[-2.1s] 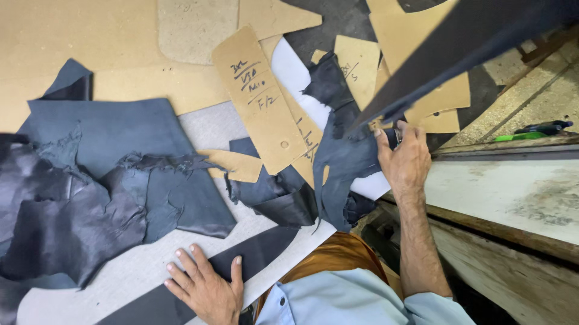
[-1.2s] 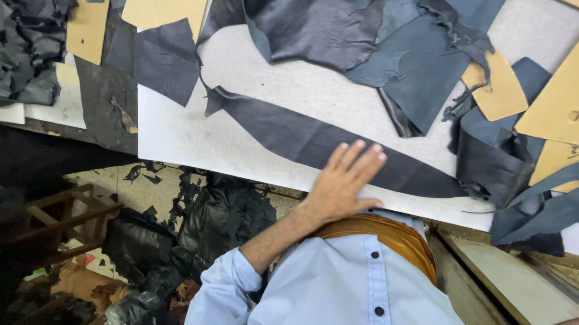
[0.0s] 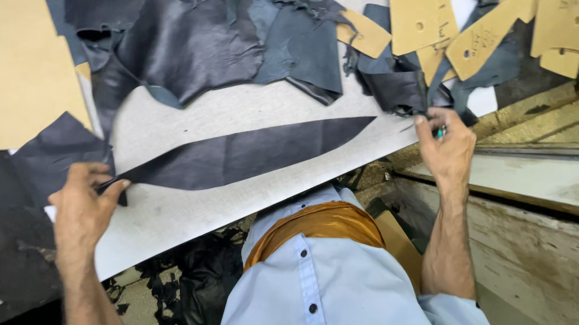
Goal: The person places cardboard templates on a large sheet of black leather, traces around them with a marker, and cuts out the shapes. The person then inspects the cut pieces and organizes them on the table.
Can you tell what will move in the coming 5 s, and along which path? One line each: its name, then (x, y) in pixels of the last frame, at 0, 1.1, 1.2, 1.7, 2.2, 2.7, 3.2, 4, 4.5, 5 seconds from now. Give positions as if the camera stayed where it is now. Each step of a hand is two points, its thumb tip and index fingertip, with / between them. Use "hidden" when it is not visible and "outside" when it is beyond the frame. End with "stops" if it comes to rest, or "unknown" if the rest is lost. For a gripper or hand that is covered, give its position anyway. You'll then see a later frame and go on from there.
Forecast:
long tapered black leather strip: (244, 155) (283, 143) (282, 143) (278, 153) (275, 159) (311, 165) (408, 63) outside stops
green-handled cutting knife: (440, 132) (260, 123) (248, 122) (247, 145) (311, 168) (362, 154) (456, 50) (403, 100) (376, 126) (362, 112)
left hand: (126, 182)/(104, 170) (193, 153)/(187, 152) (193, 155)/(188, 153) (173, 171)/(168, 172) (214, 179)/(203, 169) (275, 168)/(239, 150) (356, 105)/(347, 78) (263, 38)/outside (295, 140)/(280, 116) (180, 75)/(121, 47)
right hand: (418, 119)/(429, 110) (206, 140)/(190, 130) (196, 141)/(180, 130) (195, 160)/(194, 154) (291, 170)/(295, 141) (342, 156)/(337, 130) (440, 63)/(417, 37) outside (356, 123)/(355, 99) (341, 108)/(342, 83)

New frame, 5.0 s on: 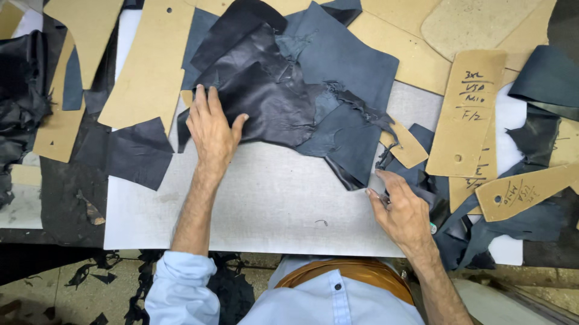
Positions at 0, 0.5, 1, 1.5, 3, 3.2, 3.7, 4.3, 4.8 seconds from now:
ragged black leather hide: (262, 104) (292, 156) (164, 204) (171, 186) (418, 219) (374, 199) (351, 200) (338, 156) (335, 157)
large blue-grey leather panel: (348, 77) (350, 88) (341, 87) (348, 51) (330, 84) stops
green-handled cutting knife: (389, 204) (392, 221) hidden hidden hidden hidden hidden (490, 204) (484, 203)
left hand: (248, 113)/(216, 81) (255, 162)/(249, 151) (120, 180)/(110, 175) (128, 179)/(124, 174) (283, 241)/(282, 224) (242, 198)/(235, 194) (211, 176)/(211, 160) (260, 183)/(234, 150) (250, 155)/(241, 156)
right hand: (370, 192)/(379, 171) (349, 187)/(363, 156) (381, 158)/(386, 153) (431, 17)/(427, 16) (455, 227)/(479, 217) (471, 197)/(490, 186) (507, 170)/(515, 167) (464, 188)/(475, 185) (460, 187)/(469, 184)

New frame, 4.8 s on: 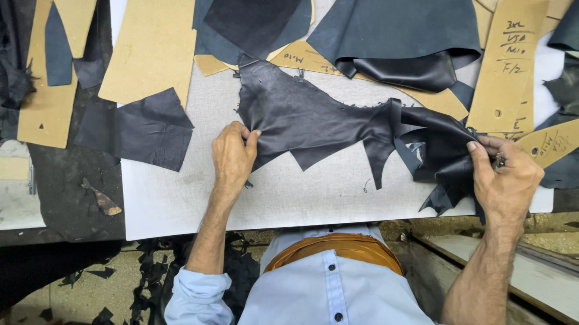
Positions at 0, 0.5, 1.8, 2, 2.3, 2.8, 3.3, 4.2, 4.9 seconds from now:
ragged black leather hide: (353, 126) (321, 122) (293, 163) (277, 163) (288, 164) (295, 164) (310, 139) (284, 149) (286, 149)
green-handled cutting knife: (499, 161) hidden hidden hidden hidden (440, 155) (534, 189) (415, 189) (449, 242)
left hand: (259, 131)/(249, 133) (150, 113)/(141, 106) (238, 180)/(249, 163) (200, 172)/(209, 155) (262, 162)/(259, 141) (273, 173)/(263, 163) (250, 162)/(231, 138) (221, 145)/(210, 128) (327, 198)/(319, 148)
right hand: (476, 147)/(484, 143) (457, 145)/(469, 138) (382, 210)/(385, 206) (390, 198)/(403, 190) (369, 150)/(386, 118) (363, 147)/(371, 128) (502, 162)/(509, 157) (353, 164)/(364, 148) (398, 202)/(407, 175)

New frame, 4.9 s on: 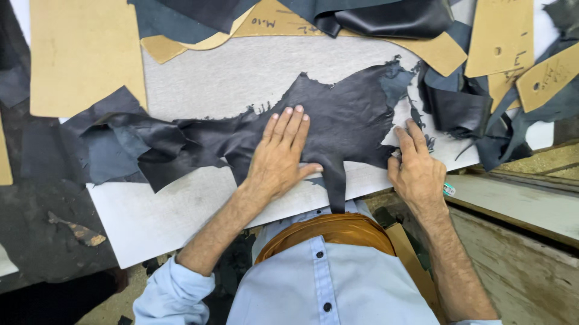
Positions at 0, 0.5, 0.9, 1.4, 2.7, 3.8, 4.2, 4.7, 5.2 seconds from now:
ragged black leather hide: (271, 135) (271, 135) (271, 135) (285, 132) (271, 132) stops
rectangular cardboard template marked F/2: (499, 34) (499, 34) (499, 34) (499, 34) (499, 34) outside outside (533, 95) (492, 103)
rectangular cardboard template marked E/2: (514, 81) (514, 81) (514, 81) (514, 81) (514, 81) (514, 81) (514, 81) (514, 81) (510, 39)
green-handled cutting knife: (448, 190) (418, 192) (377, 196) (352, 188) hidden (471, 119) (490, 170) (463, 195) (452, 199)
left hand: (322, 170)/(305, 119) (409, 163)/(399, 95) (309, 176)/(270, 129) (287, 159)/(284, 154) (353, 254)/(361, 241) (315, 156)/(281, 115) (327, 183)/(304, 139) (370, 139)/(363, 116) (450, 28)/(433, 29)
right hand: (394, 159)/(399, 130) (405, 176)/(420, 157) (359, 183)/(367, 163) (331, 183)/(335, 179) (423, 95)/(467, 74) (489, 58)/(481, 41) (532, 126)/(532, 111) (504, 154)/(503, 141) (472, 159)/(471, 152)

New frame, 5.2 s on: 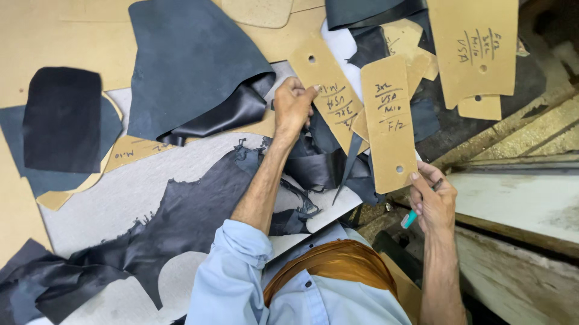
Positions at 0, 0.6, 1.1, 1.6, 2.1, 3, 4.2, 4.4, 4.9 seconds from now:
rectangular cardboard template marked F/2: (389, 125) (408, 153) stops
rectangular cardboard template marked E/2: (330, 92) (242, 195) (319, 139) (297, 168) (222, 208) (201, 219) (229, 180) (244, 158) (217, 214)
green-handled cutting knife: (411, 218) (425, 174) (404, 190) (383, 206) (352, 196) hidden hidden (327, 216) (353, 206)
left hand: (323, 76)/(314, 79) (251, 202)/(243, 189) (277, 191)/(251, 180) (259, 244)/(233, 228) (235, 220)/(218, 207) (213, 242)/(199, 233) (241, 238)/(222, 229) (289, 240)/(273, 218) (228, 218)/(215, 218)
right hand: (414, 172)/(413, 164) (405, 153)/(403, 142) (374, 130)/(372, 129) (376, 159)/(370, 155) (313, 163)/(314, 150) (290, 196)/(289, 170) (308, 170)/(313, 159) (311, 176)/(311, 167) (328, 169)/(330, 159)

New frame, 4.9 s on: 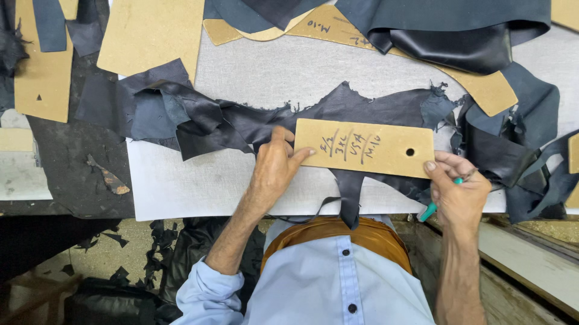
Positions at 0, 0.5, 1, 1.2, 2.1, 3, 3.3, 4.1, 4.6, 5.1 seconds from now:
rectangular cardboard template marked E/2: (364, 148) (344, 141) (324, 143) (318, 143) (338, 138) (341, 137) (334, 137) (345, 134) (350, 140) (326, 144)
green-handled cutting knife: (432, 208) (419, 204) (396, 234) (381, 214) (416, 173) (417, 173) (407, 170) (332, 164) (344, 175) (494, 188)
left hand: (306, 152)/(292, 144) (292, 163)/(283, 138) (276, 166)/(266, 143) (270, 167)/(260, 143) (280, 161)/(274, 136) (282, 161)/(280, 149) (274, 159)/(272, 149) (302, 129)/(323, 116) (328, 140)/(359, 120) (285, 146)/(322, 127)
right hand: (431, 161)/(437, 154) (401, 155)/(423, 144) (411, 191)/(408, 186) (361, 210)/(359, 204) (402, 164)/(408, 157) (403, 162)/(409, 155) (397, 162)/(402, 152) (351, 173)/(340, 160) (292, 178)/(281, 159) (429, 182)/(416, 165)

